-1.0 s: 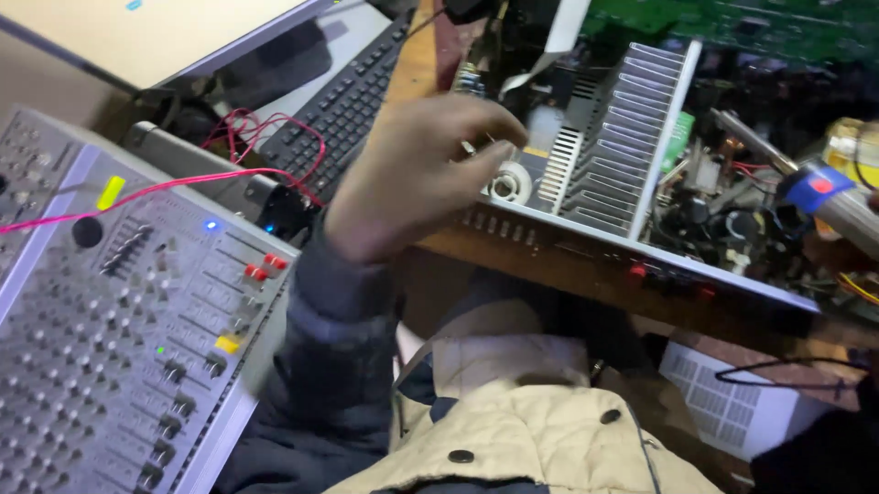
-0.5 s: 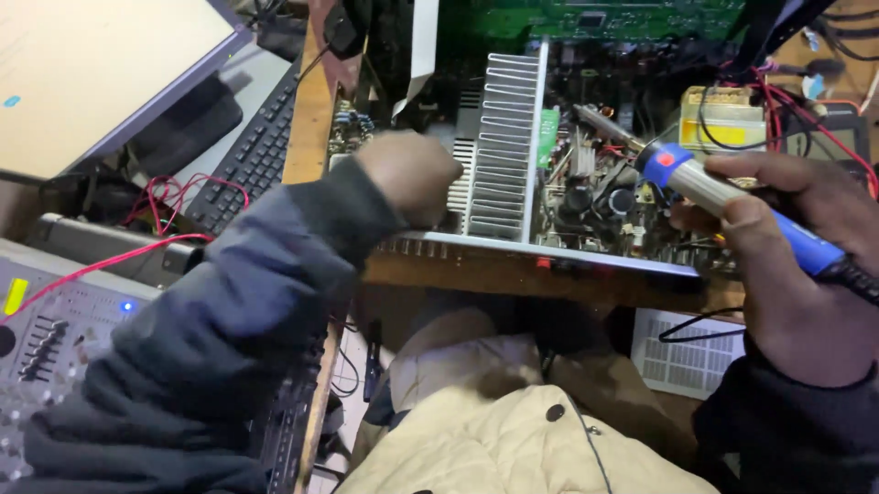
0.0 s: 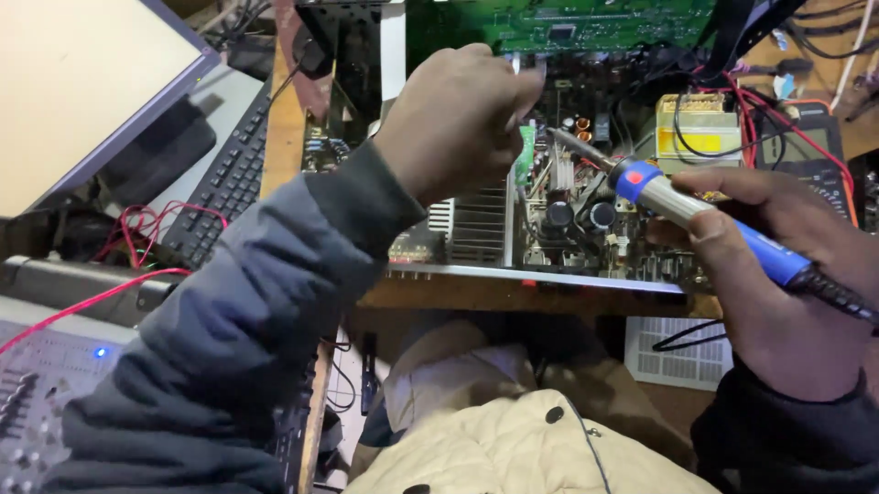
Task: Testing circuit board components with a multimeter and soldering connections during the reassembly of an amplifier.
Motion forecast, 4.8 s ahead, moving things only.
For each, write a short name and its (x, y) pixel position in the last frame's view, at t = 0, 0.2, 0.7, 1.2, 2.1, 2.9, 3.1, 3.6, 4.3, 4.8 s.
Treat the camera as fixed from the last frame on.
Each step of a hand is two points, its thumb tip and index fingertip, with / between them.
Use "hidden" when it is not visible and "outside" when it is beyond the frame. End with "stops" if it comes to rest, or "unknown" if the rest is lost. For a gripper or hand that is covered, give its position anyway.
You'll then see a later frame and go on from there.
blue and grey soldering iron: (676, 203) (657, 197) (638, 198) (647, 188) (670, 175) (662, 177) (660, 180) (654, 183) (668, 186) (652, 187)
left hand: (492, 118)/(496, 120) (503, 105)/(502, 121) (493, 105)/(495, 118) (494, 109)/(488, 130) (501, 105)/(493, 127) (498, 106)/(520, 110) (496, 113)/(492, 136) stops
right hand: (696, 207)/(689, 180) (683, 207)/(669, 176) (659, 214)/(646, 177) (674, 183)/(650, 167) (723, 145)/(673, 150) (699, 155)/(658, 160) (703, 156)/(653, 161) (686, 162)/(657, 172) (702, 171)/(674, 164) (682, 175)/(656, 170)

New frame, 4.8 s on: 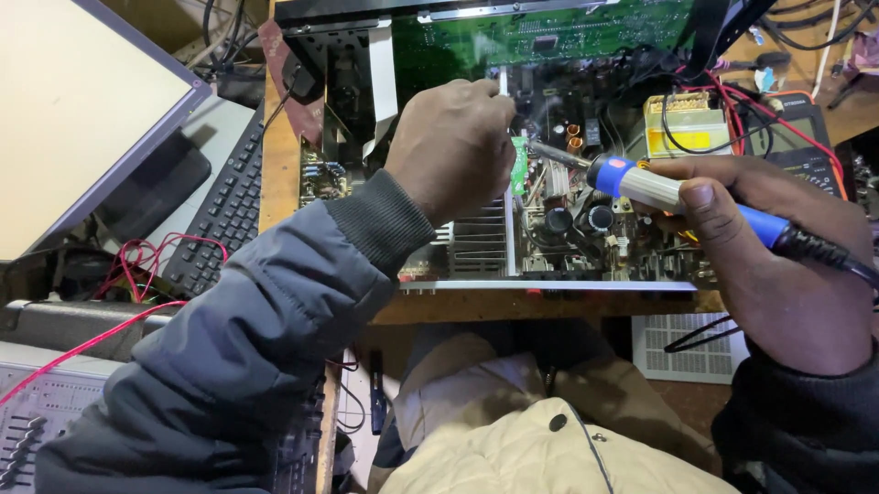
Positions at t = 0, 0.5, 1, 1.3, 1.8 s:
blue and grey soldering iron: (657, 191) outside outside outside outside
left hand: (494, 125)/(488, 150) (466, 111)/(465, 135) (423, 209)/(392, 218) (448, 211)/(430, 203) (441, 238)/(444, 233)
right hand: (685, 177)/(657, 173) outside outside outside (809, 334)/(774, 328)

